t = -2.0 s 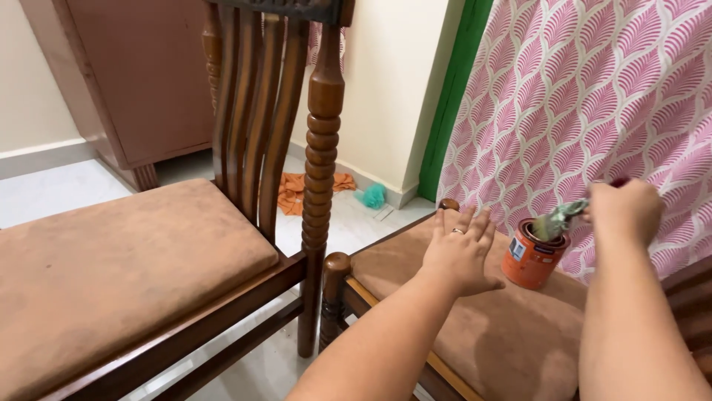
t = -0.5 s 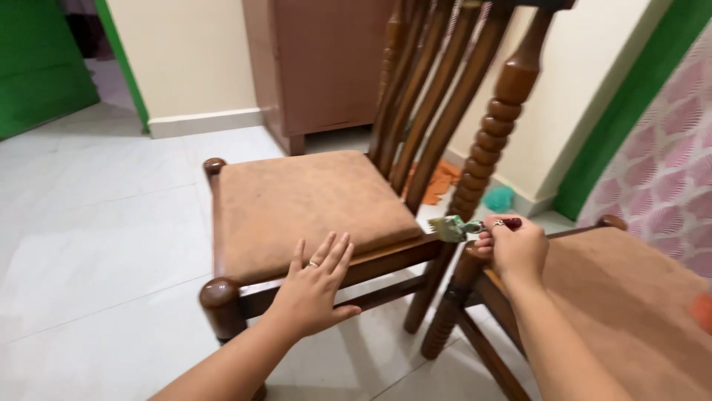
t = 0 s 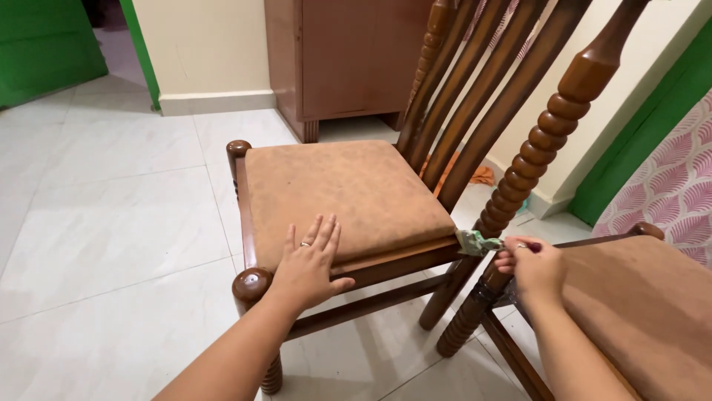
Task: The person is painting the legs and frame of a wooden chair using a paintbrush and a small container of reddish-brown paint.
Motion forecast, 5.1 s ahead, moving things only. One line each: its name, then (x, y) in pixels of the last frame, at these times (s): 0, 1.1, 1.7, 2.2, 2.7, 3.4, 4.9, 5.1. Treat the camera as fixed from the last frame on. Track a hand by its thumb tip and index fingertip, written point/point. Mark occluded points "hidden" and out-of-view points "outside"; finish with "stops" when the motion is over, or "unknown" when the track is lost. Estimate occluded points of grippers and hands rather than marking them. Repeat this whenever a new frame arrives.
green-stained paintbrush: (489, 244) (404, 262) (329, 269) (475, 243) (485, 243) (450, 261) (495, 266) (482, 265)
left hand: (351, 284)/(335, 224) (307, 300)/(303, 224) (271, 309)/(266, 230) (277, 309)/(269, 231) (279, 308)/(270, 229) (279, 310)/(273, 229) (305, 317)/(315, 244) (303, 316)/(316, 244)
right hand: (511, 239)/(509, 239) (418, 263)/(412, 262) (365, 263)/(356, 262) (505, 241)/(501, 241) (503, 249)/(500, 245) (455, 279)/(459, 269) (506, 289)/(505, 282) (482, 287)/(482, 285)

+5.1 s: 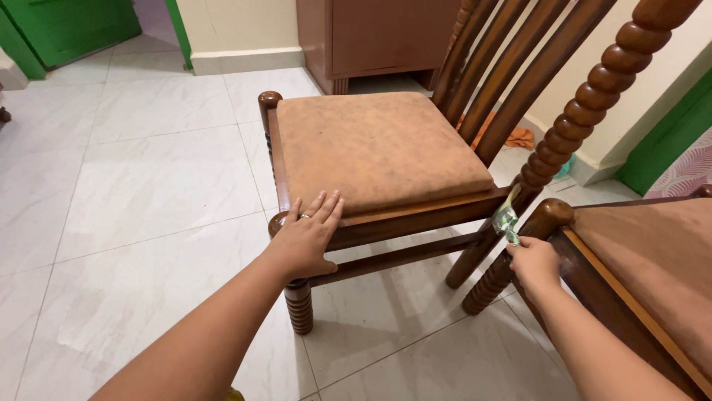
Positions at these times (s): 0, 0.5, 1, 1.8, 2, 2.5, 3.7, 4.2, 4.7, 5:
green-stained paintbrush: (508, 225) (370, 268) (414, 235) (529, 225) (518, 245) (477, 239) (336, 290) (456, 243) (402, 251) (500, 236)
left hand: (330, 270)/(341, 201) (311, 269)/(329, 196) (318, 273)/(328, 196) (325, 274)/(329, 196) (326, 273)/(330, 195) (323, 275)/(328, 196) (310, 281)/(322, 205) (337, 309)/(364, 241) (330, 323)/(347, 257) (331, 318)/(350, 255)
right hand: (508, 246)/(508, 245) (386, 295)/(384, 280) (438, 262)/(436, 246) (537, 248)/(541, 241) (524, 260)/(528, 254) (484, 256)/(487, 252) (350, 311)/(351, 299) (471, 253)/(472, 256) (423, 261)/(425, 256) (520, 249)/(514, 246)

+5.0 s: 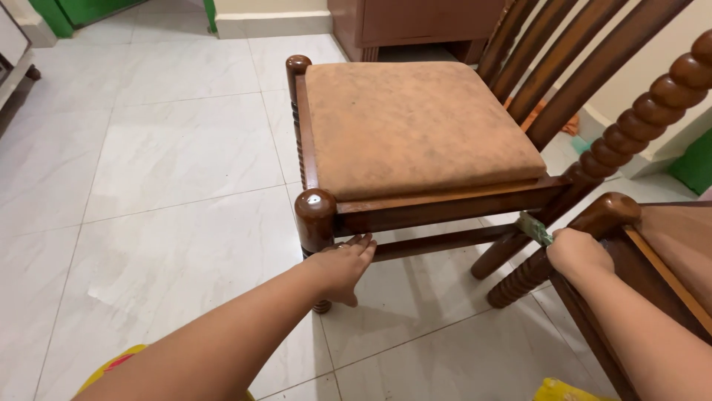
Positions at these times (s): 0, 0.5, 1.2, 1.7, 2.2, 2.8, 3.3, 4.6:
green-stained paintbrush: (536, 232) (471, 250) (450, 265) (372, 282) (517, 247) (534, 250) (533, 243) (464, 250)
left hand: (348, 306)/(372, 241) (352, 304)/(371, 237) (345, 302)/(369, 237) (350, 252)/(368, 199) (325, 255)/(327, 184) (325, 258)/(329, 186) (328, 259)/(329, 186) (306, 246)/(329, 187)
right hand: (559, 248)/(551, 244) (501, 261)/(491, 252) (462, 285)/(464, 269) (389, 299)/(386, 283) (529, 263)/(533, 254) (551, 260)/(558, 267) (556, 253)/(557, 252) (482, 267)/(477, 257)

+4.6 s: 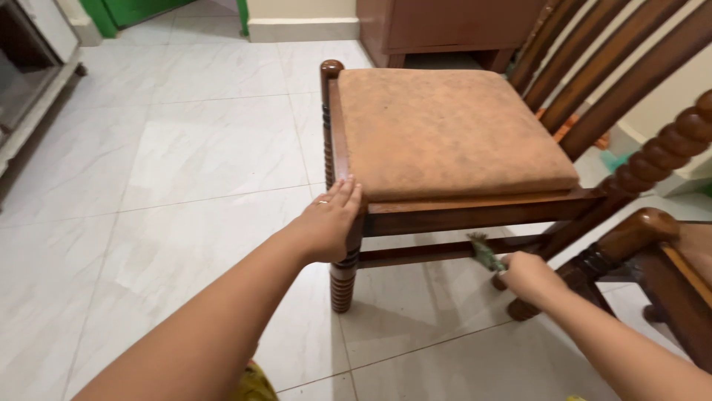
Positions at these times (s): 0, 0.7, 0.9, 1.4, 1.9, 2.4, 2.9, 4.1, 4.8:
green-stained paintbrush: (487, 257) (379, 271) (383, 268) (419, 233) (441, 224) (483, 214) (455, 215) (622, 199) (513, 226)
left hand: (329, 241)/(355, 184) (329, 232)/(354, 184) (332, 226)/(355, 182) (328, 227)/(354, 183) (326, 227)/(351, 182) (328, 228)/(349, 180) (325, 230)/(352, 183) (322, 234)/(354, 183) (327, 229)/(352, 181)
right hand: (506, 275)/(501, 266) (394, 292)/(388, 278) (404, 292)/(401, 275) (450, 259)/(442, 239) (469, 245)/(464, 231) (519, 241)/(510, 221) (482, 236)/(475, 224) (640, 227)/(642, 212) (529, 246)/(529, 233)

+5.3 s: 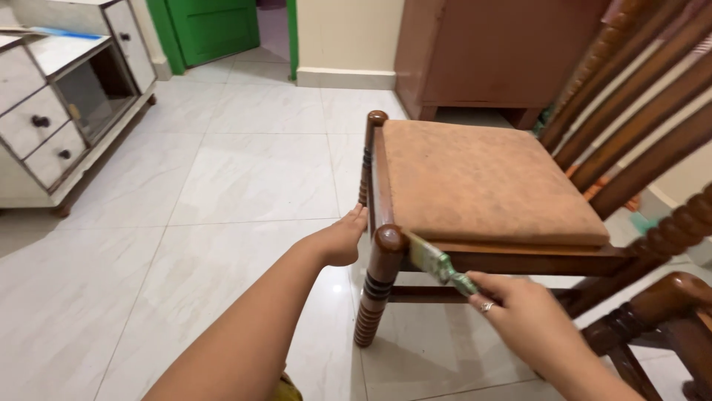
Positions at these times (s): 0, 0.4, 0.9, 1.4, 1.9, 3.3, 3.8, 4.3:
green-stained paintbrush: (444, 270) (393, 286) (463, 242) (390, 336) (419, 314) (393, 326) (407, 328) (414, 330)
left hand: (339, 244)/(363, 208) (346, 245)/(366, 210) (359, 240)/(384, 205) (374, 251)/(402, 214) (368, 255)/(397, 221) (369, 258)/(395, 233) stops
right hand: (469, 295)/(470, 274) (435, 324)/(421, 294) (485, 284)/(489, 259) (408, 389)/(408, 359) (417, 357)/(429, 339) (396, 364)/(404, 347) (410, 364)/(418, 349) (421, 366)/(428, 350)

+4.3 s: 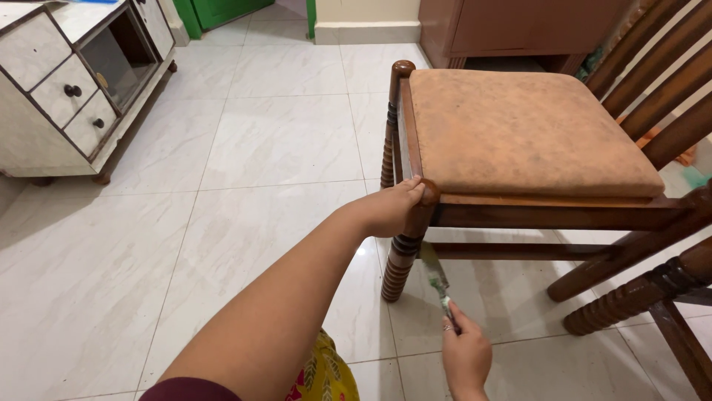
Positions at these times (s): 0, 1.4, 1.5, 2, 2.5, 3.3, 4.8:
green-stained paintbrush: (441, 286) (380, 303) (404, 301) (423, 298) (416, 301) (432, 304) (397, 321)
left hand: (390, 213)/(421, 187) (386, 216)/(418, 186) (383, 216)/(419, 185) (387, 217)/(418, 182) (386, 218)/(418, 182) (383, 223)/(415, 183) (373, 228)/(411, 185)
right hand: (448, 320)/(454, 304) (386, 342)/(393, 326) (406, 341)/(410, 320) (425, 329)/(428, 317) (421, 328)/(426, 317) (437, 330)/(442, 321) (401, 343)/(407, 329)

